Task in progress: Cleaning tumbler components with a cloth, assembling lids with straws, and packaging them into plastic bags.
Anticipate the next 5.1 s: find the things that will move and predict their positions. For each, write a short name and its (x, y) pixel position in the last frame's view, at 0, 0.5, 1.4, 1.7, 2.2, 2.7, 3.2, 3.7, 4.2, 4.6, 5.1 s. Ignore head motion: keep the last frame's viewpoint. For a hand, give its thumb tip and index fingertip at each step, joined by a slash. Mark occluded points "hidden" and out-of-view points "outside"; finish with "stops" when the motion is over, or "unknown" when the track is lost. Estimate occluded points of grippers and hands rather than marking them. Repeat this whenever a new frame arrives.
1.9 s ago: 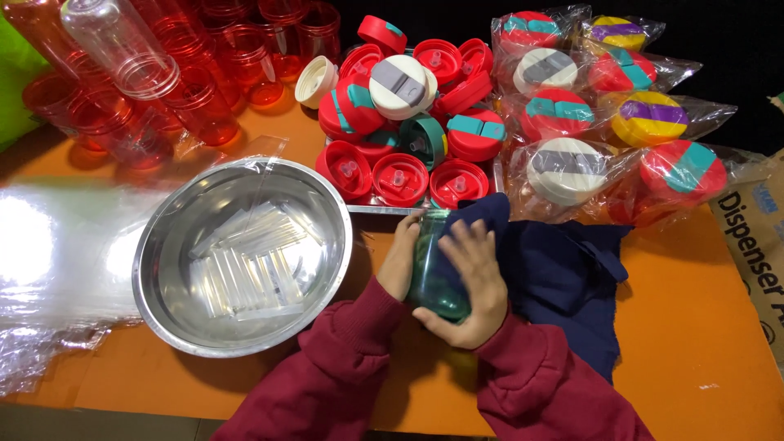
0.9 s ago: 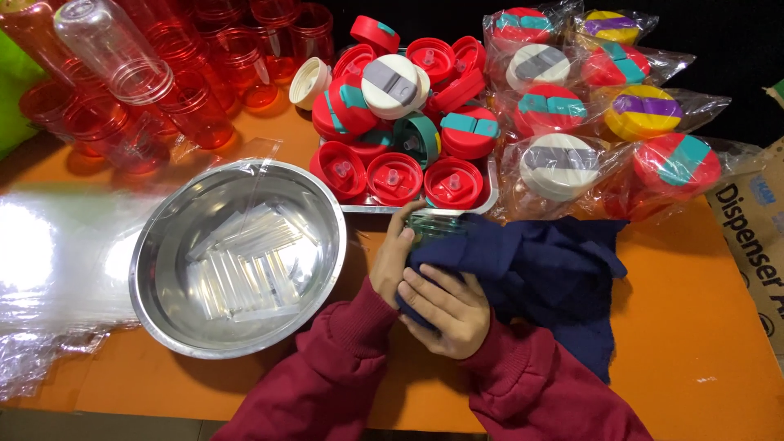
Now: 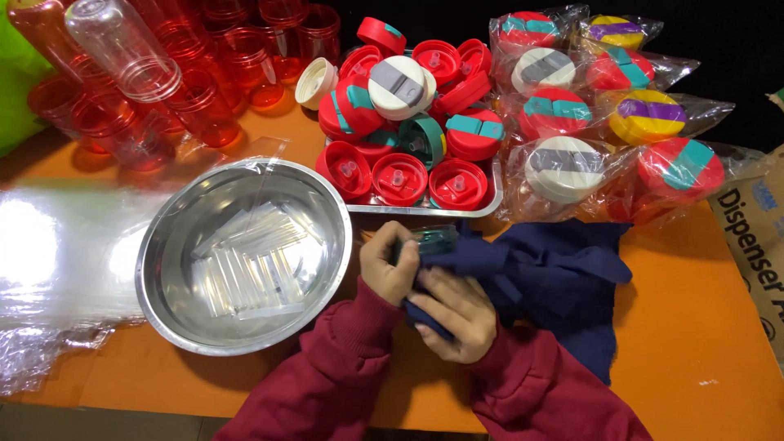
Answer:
green translucent tumbler: (434, 257) (428, 285) (425, 279) (415, 257) (425, 283) (432, 259) (434, 294) (433, 277) (433, 263) (431, 242) (436, 290)
left hand: (412, 244)/(409, 253) (393, 227)/(403, 248) (379, 221)/(395, 245) (373, 220)/(379, 247) (370, 223)/(383, 262) (421, 248)/(422, 243) (403, 233)/(408, 268) (381, 222)/(401, 252) (370, 219)/(395, 244) (425, 227)/(412, 252) (402, 241)/(389, 265)
right hand: (421, 322)/(414, 298) (453, 279)/(448, 232) (427, 304)/(452, 238) (408, 325)/(391, 301) (439, 308)/(436, 247) (421, 297)/(436, 252) (423, 319)/(461, 227) (410, 318)/(400, 288) (431, 306)/(469, 240) (431, 306)/(416, 293) (427, 323)/(458, 222)

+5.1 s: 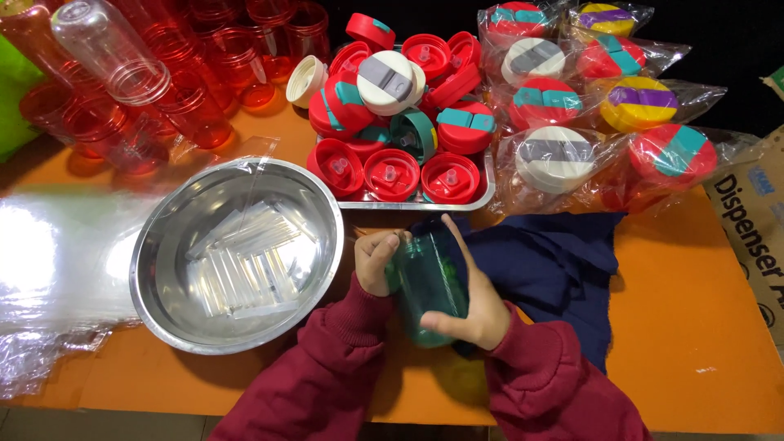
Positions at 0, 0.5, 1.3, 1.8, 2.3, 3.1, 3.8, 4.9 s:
green translucent tumbler: (430, 287) (427, 260) (438, 263) (415, 242) (424, 286) (425, 292) (416, 283) (433, 286)
left hand: (396, 239)/(384, 263) (430, 249)/(413, 273) (381, 218)/(406, 229) (380, 212)/(387, 251) (354, 228)/(387, 265) (359, 222)/(368, 260) (350, 221)/(367, 259) (400, 262)/(379, 282)
right hand: (420, 319)/(450, 218) (418, 291)/(432, 242) (422, 312)/(467, 219) (405, 305)/(394, 285) (441, 282)/(443, 232) (455, 270)/(422, 278) (391, 327)/(431, 248) (418, 336)/(448, 235)

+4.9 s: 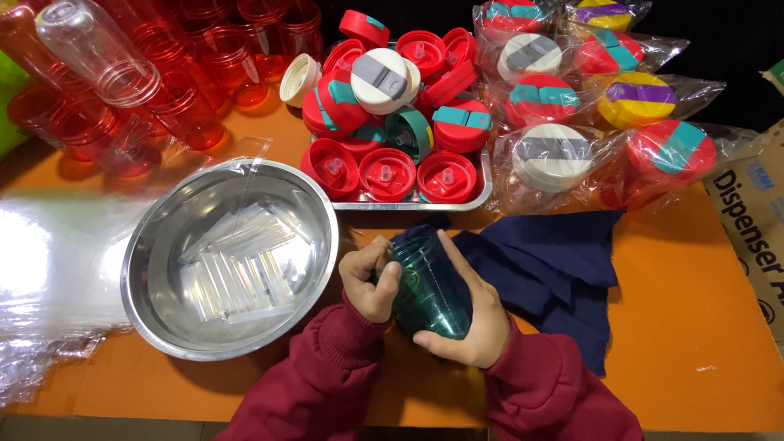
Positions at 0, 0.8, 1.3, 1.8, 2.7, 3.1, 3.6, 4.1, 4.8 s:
green translucent tumbler: (430, 287) (432, 280) (446, 271) (442, 271) (449, 267) (444, 270) (443, 268) (452, 273) (463, 278)
navy blue cloth: (537, 269) (531, 267) (538, 269) (538, 270) (553, 261) (550, 261) (549, 263) (530, 259) (551, 264)
left hand: (396, 263)/(375, 283) (409, 241)/(408, 275) (430, 259)/(436, 257) (432, 253)/(419, 284) (426, 231)/(432, 247) (421, 230)/(431, 243) (426, 228)/(434, 241) (412, 222)/(422, 236) (428, 234)/(433, 250)
right hand: (415, 337)/(445, 234) (408, 308)/(421, 253) (415, 310)/(456, 241) (425, 305)/(448, 243) (489, 293)/(482, 240) (484, 282)/(465, 241) (480, 277)/(465, 224) (423, 298)/(409, 266) (487, 240)/(481, 257)

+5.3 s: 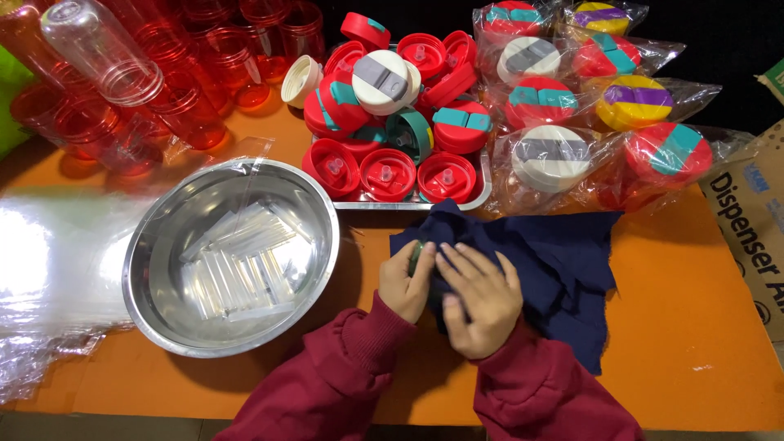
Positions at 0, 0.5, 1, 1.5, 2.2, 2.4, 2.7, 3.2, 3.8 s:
green translucent tumbler: (431, 272) (454, 292) (451, 293) (430, 225) (432, 217) (428, 220) (445, 244) (442, 255) (428, 242)
navy blue cloth: (534, 262) (540, 263) (537, 268) (532, 260) (547, 262) (529, 259) (535, 247) (523, 266) (515, 260)
left hand: (428, 246)/(434, 268) (461, 282)/(433, 306) (441, 262)/(430, 273) (462, 262)/(413, 193) (445, 268)/(406, 195) (428, 255)/(397, 192) (434, 251)/(424, 214) (418, 233)/(434, 217) (410, 219)/(414, 211)
right hand: (450, 293)/(434, 258) (487, 264)/(463, 281) (427, 330)/(446, 237) (476, 253)/(488, 273) (460, 284)/(455, 260) (514, 251)/(528, 221) (507, 257)/(521, 247) (524, 294)/(520, 242) (549, 268)/(569, 252)

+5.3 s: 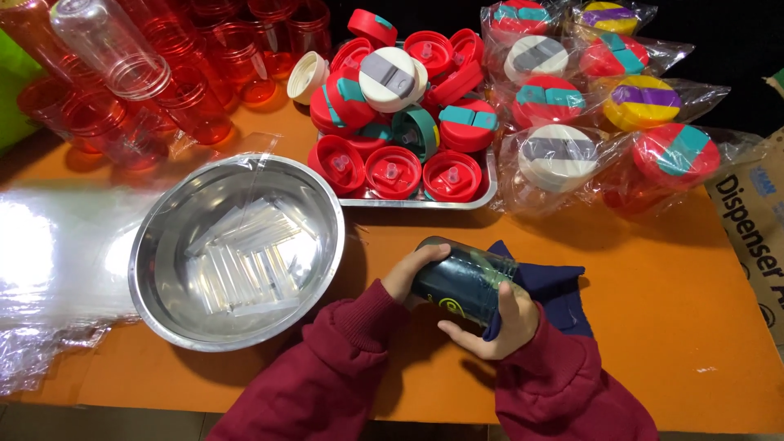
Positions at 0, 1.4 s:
green translucent tumbler: (463, 282) (480, 281)
navy blue cloth: (529, 292) (489, 322)
left hand: (457, 246)/(457, 249) (473, 313)/(459, 241)
right hand: (437, 318)/(508, 269) (506, 265)/(503, 250)

